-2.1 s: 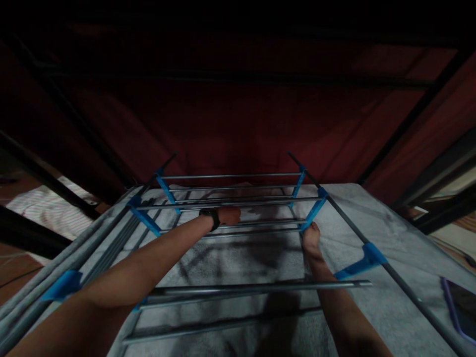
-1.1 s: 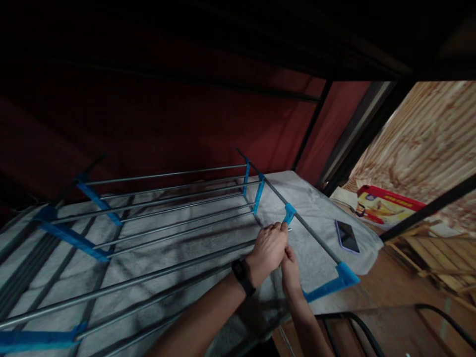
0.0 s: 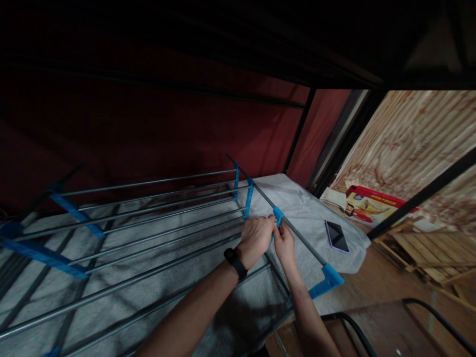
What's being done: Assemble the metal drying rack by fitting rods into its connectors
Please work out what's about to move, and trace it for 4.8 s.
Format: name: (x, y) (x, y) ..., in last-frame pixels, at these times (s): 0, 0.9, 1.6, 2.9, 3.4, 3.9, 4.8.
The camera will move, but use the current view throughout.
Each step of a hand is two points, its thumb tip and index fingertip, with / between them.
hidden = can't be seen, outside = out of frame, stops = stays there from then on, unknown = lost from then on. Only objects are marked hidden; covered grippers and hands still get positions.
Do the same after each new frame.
gray metal rod: (164, 268) (161, 269) (159, 269) (159, 270) (158, 270) (143, 281) (159, 275)
left hand: (275, 225)/(273, 226) (273, 224)/(272, 224) (266, 227)/(267, 227) (265, 227)/(266, 226) (267, 227)/(268, 226) (268, 228)/(270, 227) (261, 237)/(261, 232)

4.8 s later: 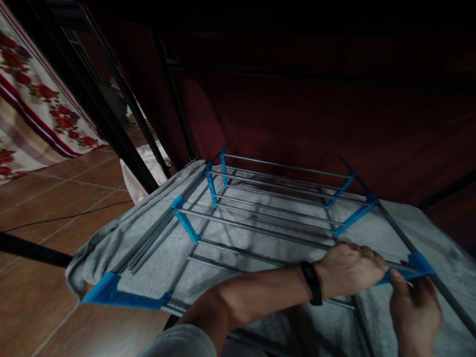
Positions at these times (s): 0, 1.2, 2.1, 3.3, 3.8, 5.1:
gray metal rod: (279, 235) (273, 228) (268, 235) stops
gray metal rod: (262, 279) (262, 279) (262, 278) (262, 262) (267, 260) (273, 259)
left hand: (373, 267)/(372, 261) (359, 277)/(373, 273) unknown
right hand: (395, 272)/(397, 262) (390, 270)/(391, 264) (297, 320)/(290, 296) (304, 279)/(294, 265) (311, 272)/(299, 262) (299, 274)/(294, 260)

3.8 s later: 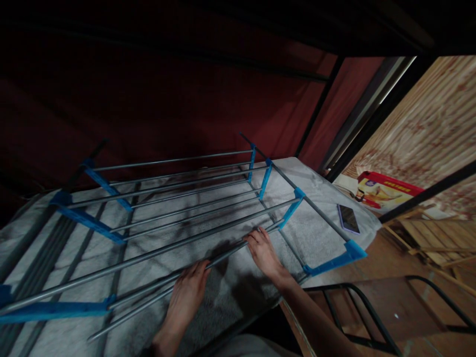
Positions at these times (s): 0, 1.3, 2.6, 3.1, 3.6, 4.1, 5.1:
gray metal rod: (201, 271) (205, 267) (200, 270) (203, 269) (207, 270) (201, 272) (211, 263)
left hand: (206, 270)/(210, 264) (207, 269)/(213, 264) (83, 333)/(94, 331) (101, 310)/(106, 304) (102, 308)/(107, 305) unknown
right hand: (252, 243)/(241, 242) (244, 251)/(237, 243) (224, 258)/(217, 255) (227, 257)/(217, 256) (174, 290)/(157, 289) (158, 292)/(133, 295) (158, 288)/(133, 292)

